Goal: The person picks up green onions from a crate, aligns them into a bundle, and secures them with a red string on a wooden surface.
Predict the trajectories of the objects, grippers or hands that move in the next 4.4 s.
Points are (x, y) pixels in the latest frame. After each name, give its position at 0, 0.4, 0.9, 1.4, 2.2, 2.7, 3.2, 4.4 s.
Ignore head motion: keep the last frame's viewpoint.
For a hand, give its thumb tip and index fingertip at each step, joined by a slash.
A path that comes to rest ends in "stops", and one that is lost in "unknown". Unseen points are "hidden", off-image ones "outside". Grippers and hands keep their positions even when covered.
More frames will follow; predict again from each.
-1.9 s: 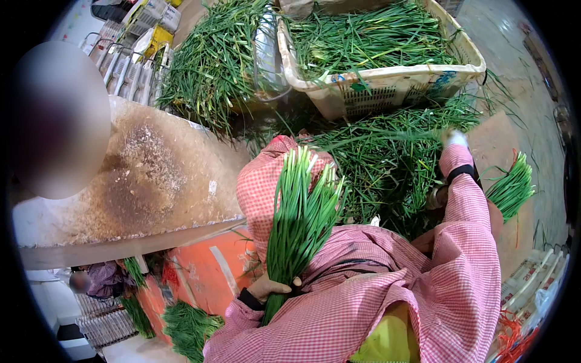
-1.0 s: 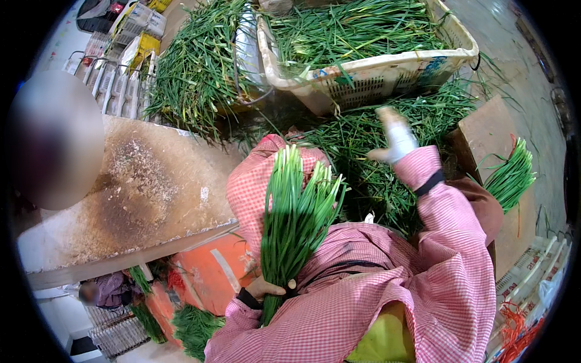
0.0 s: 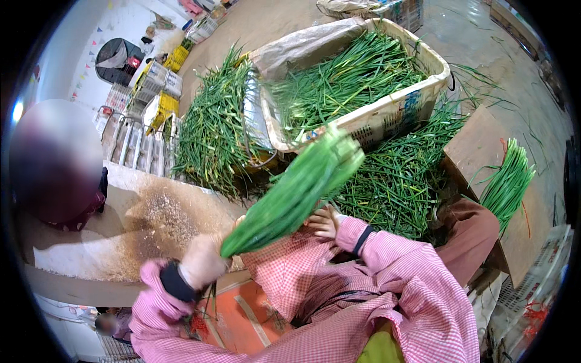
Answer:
bunch of green onions: (290, 195) (329, 251) (338, 258) (339, 262) (335, 257) (340, 261) (333, 264) (316, 269)
left hand: (233, 257)/(242, 225) (299, 312)/(286, 279) (322, 295)/(337, 265) (329, 301)/(338, 277) (333, 292)/(336, 276) (338, 291)/(337, 275) (328, 296)/(331, 280) (307, 289)/(319, 279)
right hand: (330, 209)/(319, 209) (377, 182)/(356, 188) (357, 182)/(327, 199) (410, 124)/(408, 129) (351, 193)/(353, 156) (364, 152)/(374, 122) (320, 156)/(322, 158) (361, 198)/(355, 196)

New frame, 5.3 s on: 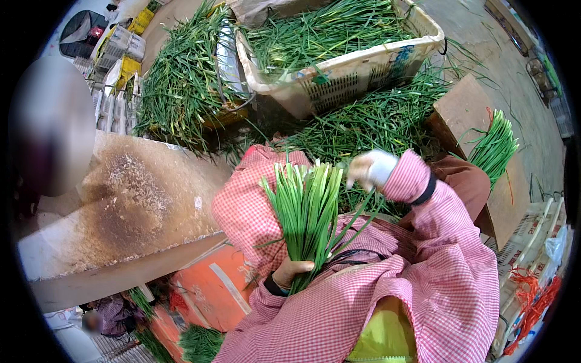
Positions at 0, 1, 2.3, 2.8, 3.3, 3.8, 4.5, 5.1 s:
bunch of green onions: (307, 221) (316, 216) (312, 222) (304, 228) (315, 228) (321, 228) (323, 219) (313, 236)
left hand: (313, 266)/(322, 247) (325, 261)/(318, 243) (322, 264)/(314, 243) (311, 277)/(317, 249) (318, 274)/(317, 246) (319, 276)/(322, 244) (329, 265)/(335, 237) (279, 256)/(270, 207)
right hand: (352, 174)/(355, 180) (414, 98)/(419, 88) (426, 92)/(431, 86) (406, 75)/(406, 70) (323, 157)/(324, 156) (323, 134)/(322, 126) (330, 192)/(313, 148) (312, 189)/(306, 176)

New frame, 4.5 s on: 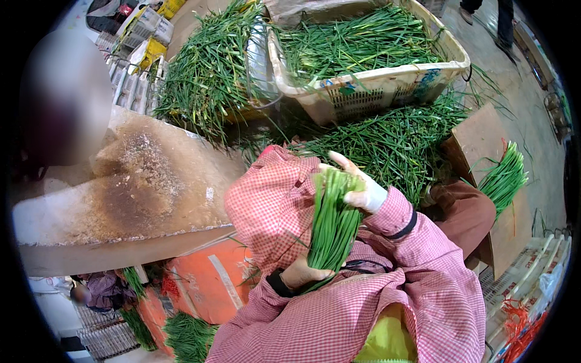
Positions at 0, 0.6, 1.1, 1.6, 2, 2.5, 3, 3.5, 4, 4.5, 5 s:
bunch of green onions: (333, 227) (322, 242) (355, 200) (478, 37) (349, 51) (354, 86) (350, 83) (352, 83) (359, 82) (354, 96) (356, 102)
left hand: (331, 272)/(341, 246) (285, 257)/(282, 208) (313, 251)/(330, 220) (296, 210)/(319, 170) (324, 91)/(370, 90) (367, 137)/(377, 138) (380, 151)/(375, 139) (381, 152)/(374, 141) (370, 143)/(375, 139) (364, 163)/(369, 159) (366, 161)/(373, 153)
right hand: (346, 201)/(332, 156) (328, 196)/(324, 183) (396, 131)/(386, 125) unknown

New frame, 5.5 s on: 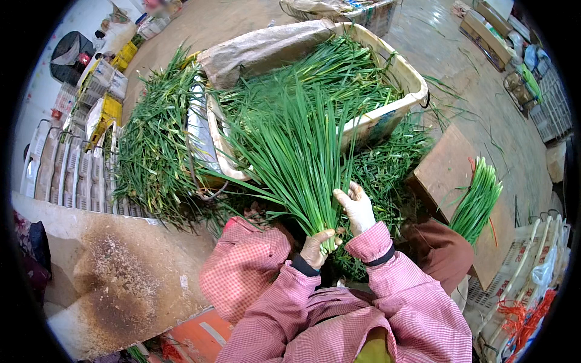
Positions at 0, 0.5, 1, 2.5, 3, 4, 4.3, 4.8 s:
bunch of green onions: (301, 168) (301, 166) (299, 168) (300, 166) (304, 162) (213, 222) (302, 258) (254, 259)
left hand: (329, 232)/(333, 227) (326, 230)/(331, 224) (329, 230)/(331, 230) (328, 228)/(331, 226) (327, 223)/(332, 219) (153, 246)/(152, 232) (206, 278)/(212, 266) (222, 306)/(181, 278)
right hand: (335, 192)/(344, 182) (338, 194)/(339, 184) (339, 195)/(348, 167) (351, 175)/(354, 172) (347, 240)/(361, 210) (376, 194)/(406, 158) (243, 295)/(224, 234) (249, 274)/(245, 246)

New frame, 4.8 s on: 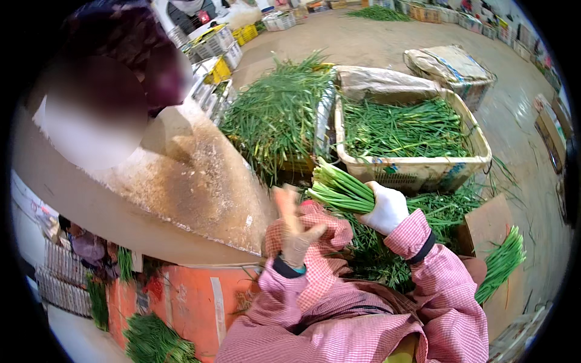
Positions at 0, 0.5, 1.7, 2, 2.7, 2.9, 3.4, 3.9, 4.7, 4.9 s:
bunch of green onions: (363, 200) (286, 195) (333, 270) (332, 272) (330, 271) (334, 270) (328, 271) (334, 275) (330, 273) (328, 272)
left hand: (323, 221)/(299, 189) (219, 213)/(240, 185) (327, 315)/(331, 303) (328, 317)/(336, 301) (330, 313)/(335, 297) (333, 313)/(336, 297) (328, 313)/(333, 300) (336, 305)/(339, 295) (324, 315)/(334, 306) (328, 314)/(334, 303)
right hand: (353, 210)/(361, 189) (263, 223)/(247, 171) (392, 219)/(405, 195) (398, 206)/(396, 207) (420, 204)/(415, 204) (452, 201)/(467, 188) (405, 208)/(407, 203) (362, 242)/(366, 241) (377, 252)/(378, 261) (373, 254)/(372, 262)

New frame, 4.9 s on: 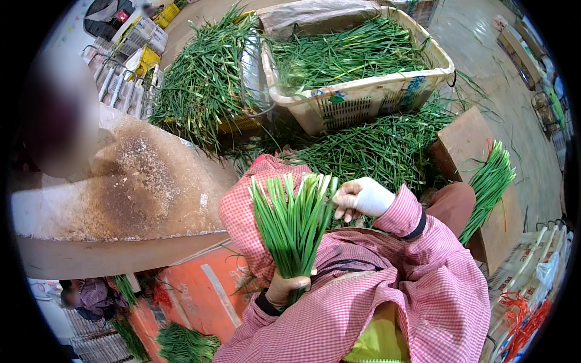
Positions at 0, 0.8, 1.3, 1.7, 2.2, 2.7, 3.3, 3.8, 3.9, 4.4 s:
bunch of green onions: (292, 232) (293, 235) (299, 236) (299, 235) (297, 234) (298, 235) (291, 232) (283, 230) (280, 226) (273, 216)
left hand: (307, 281)/(311, 265) (313, 280)/(308, 263) (315, 279)/(308, 265) (314, 278)/(306, 264) (310, 277)/(302, 262) (312, 278)/(303, 262) (259, 249)/(265, 228) (255, 237)/(263, 215) (254, 233)/(260, 209) (258, 219)/(274, 196)
right hand: (334, 200)/(336, 209) (329, 209)/(334, 218) (337, 174)/(340, 164) (330, 195)/(332, 188) (324, 190)/(322, 188) (328, 200)/(331, 193) (348, 177)/(346, 176) (334, 198)/(329, 192) (349, 185)/(348, 186) (313, 202)/(325, 191)

